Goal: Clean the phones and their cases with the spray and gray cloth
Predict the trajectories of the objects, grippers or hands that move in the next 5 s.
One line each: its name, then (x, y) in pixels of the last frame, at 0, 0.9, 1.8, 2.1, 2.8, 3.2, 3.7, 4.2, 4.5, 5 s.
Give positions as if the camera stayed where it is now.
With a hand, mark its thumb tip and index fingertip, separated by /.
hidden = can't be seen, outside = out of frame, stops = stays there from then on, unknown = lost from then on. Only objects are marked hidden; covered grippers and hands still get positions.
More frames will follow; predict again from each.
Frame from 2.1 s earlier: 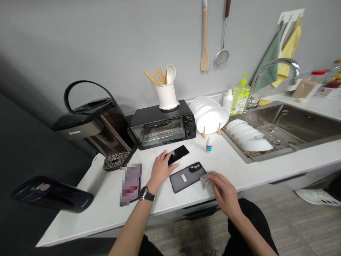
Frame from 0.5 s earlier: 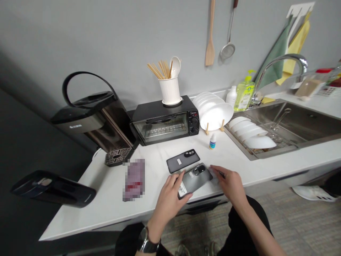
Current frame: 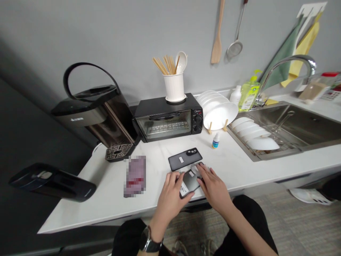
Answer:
small gray cloth: (196, 170) (196, 165) (181, 184) (202, 166) (200, 166) (196, 176) (184, 189) (191, 170) (194, 187) (180, 189)
left hand: (190, 192)/(188, 173) (185, 196)/(181, 170) (182, 196)/(178, 170) (185, 196)/(177, 167) (186, 197)/(179, 168) (187, 198)/(179, 169) (184, 197)/(179, 169) (184, 196)/(180, 169) (185, 198)/(180, 169) (182, 197)/(179, 169)
right hand: (199, 179)/(195, 166) (194, 181)/(192, 165) (184, 209)/(180, 187) (198, 180)/(199, 164) (196, 183)/(195, 167) (199, 196)/(195, 178) (187, 208)/(181, 187) (187, 186)/(187, 170) (195, 201)/(190, 182) (180, 208)/(178, 185)

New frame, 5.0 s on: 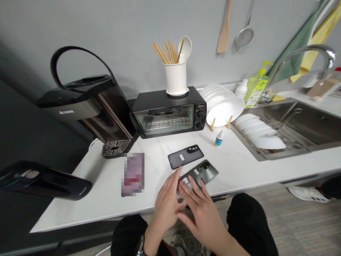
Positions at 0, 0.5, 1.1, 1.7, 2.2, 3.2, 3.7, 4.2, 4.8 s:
gray smartphone with white labels: (198, 176) (197, 178) (196, 179) (192, 180) (196, 178) (198, 175) (201, 174) (191, 180) (192, 179)
small gray cloth: (181, 189) (189, 173) (191, 172) (200, 168) (196, 174) (186, 188) (183, 185) (198, 163) (198, 164)
right hand: (181, 209)/(179, 185) (188, 192)/(187, 172) (188, 188)/(188, 169) (195, 184)/(195, 166) (208, 182)/(206, 164) (189, 213)/(184, 187) (184, 204)/(180, 180) (195, 179)/(193, 162) (195, 180)/(193, 163)

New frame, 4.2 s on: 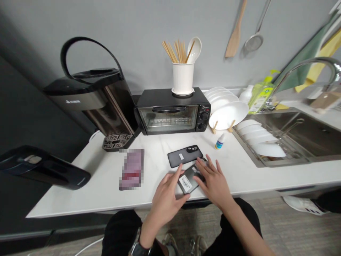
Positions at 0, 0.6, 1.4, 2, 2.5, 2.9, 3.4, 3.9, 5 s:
gray smartphone with white labels: (190, 179) (191, 179) (199, 174) (199, 173) (194, 177) (194, 177) (197, 175) (199, 172) (193, 179)
small gray cloth: (198, 164) (198, 165) (181, 187) (180, 188) (192, 168) (205, 174) (189, 185) (184, 174) (203, 172)
right hand: (195, 179)/(194, 163) (194, 180)/(194, 163) (177, 205)/(177, 179) (178, 204)/(179, 178) (185, 181)/(189, 163) (199, 187)/(200, 167) (186, 208)/(186, 179) (180, 187)/(184, 166) (199, 182)/(201, 163)

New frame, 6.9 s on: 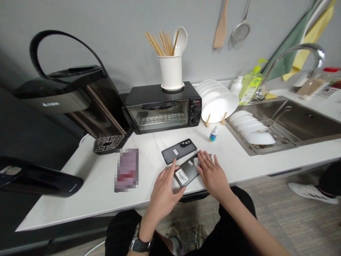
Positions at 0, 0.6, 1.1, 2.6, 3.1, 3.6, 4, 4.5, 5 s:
gray smartphone with white labels: (188, 171) (188, 172) (191, 173) (190, 169) (191, 174) (194, 170) (187, 172) (194, 164) (190, 164)
small gray cloth: (197, 162) (198, 160) (189, 176) (202, 165) (205, 159) (182, 177) (191, 166) (176, 177) (177, 169)
left hand: (182, 186)/(176, 159) (182, 187)/(177, 160) (181, 187)/(177, 159) (182, 181)/(180, 163) (181, 180)/(179, 164) (178, 182)/(182, 188) (182, 178)/(185, 179) (178, 181)/(182, 185) (177, 178)/(180, 186)
right hand: (197, 171)/(194, 157) (191, 176)/(188, 160) (192, 179)/(188, 161) (206, 169)/(199, 159) (206, 163)/(200, 154) (184, 180)/(176, 172) (193, 168)/(187, 158) (178, 186)/(171, 172) (181, 193)/(169, 173)

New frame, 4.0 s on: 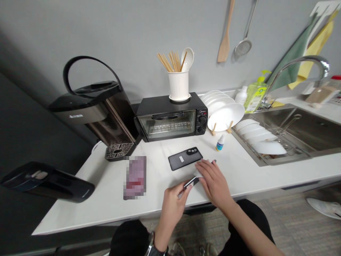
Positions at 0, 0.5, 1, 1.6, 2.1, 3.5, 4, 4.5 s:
gray smartphone with white labels: (194, 181) (200, 173) (197, 172) (199, 175) (195, 179) (201, 172) (192, 179) (194, 179)
small gray cloth: (198, 174) (183, 186) (184, 177) (188, 178) (209, 158) (182, 184) (206, 158) (202, 166)
left hand: (189, 187)/(192, 188) (185, 190)/(189, 195) (184, 187)/(187, 195) (184, 190)/(189, 194) (189, 186)/(192, 186) (184, 188)/(188, 191) (189, 186)/(190, 185) (189, 186)/(190, 186)
right hand: (200, 177)/(194, 166) (185, 195)/(179, 180) (189, 202)/(176, 181) (189, 203)/(178, 182) (203, 180)/(198, 164) (190, 192)/(183, 177) (201, 173)/(197, 165) (204, 175)/(196, 166)

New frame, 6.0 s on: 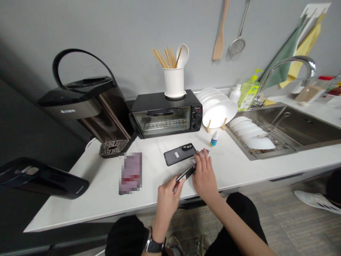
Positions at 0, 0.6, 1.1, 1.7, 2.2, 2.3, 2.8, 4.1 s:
gray smartphone with white labels: (188, 173) (188, 174) (191, 169) (195, 165) (194, 168) (195, 165) (194, 167) (195, 168)
small gray cloth: (201, 153) (199, 157) (183, 173) (176, 178) (171, 183) (175, 178) (173, 181) (173, 182)
left hand: (183, 180)/(185, 178) (183, 180)/(184, 179) (181, 181)/(183, 182) (180, 181)/(183, 184) (177, 183)/(183, 182) (179, 181)/(182, 183) (179, 182)/(182, 189) (177, 183)/(182, 187)
right hand: (197, 171)/(192, 157) (200, 174)/(192, 159) (195, 184)/(184, 164) (191, 189)/(178, 170) (186, 203)/(171, 178) (191, 195)/(177, 172) (186, 199)/(175, 175) (185, 200)/(172, 178)

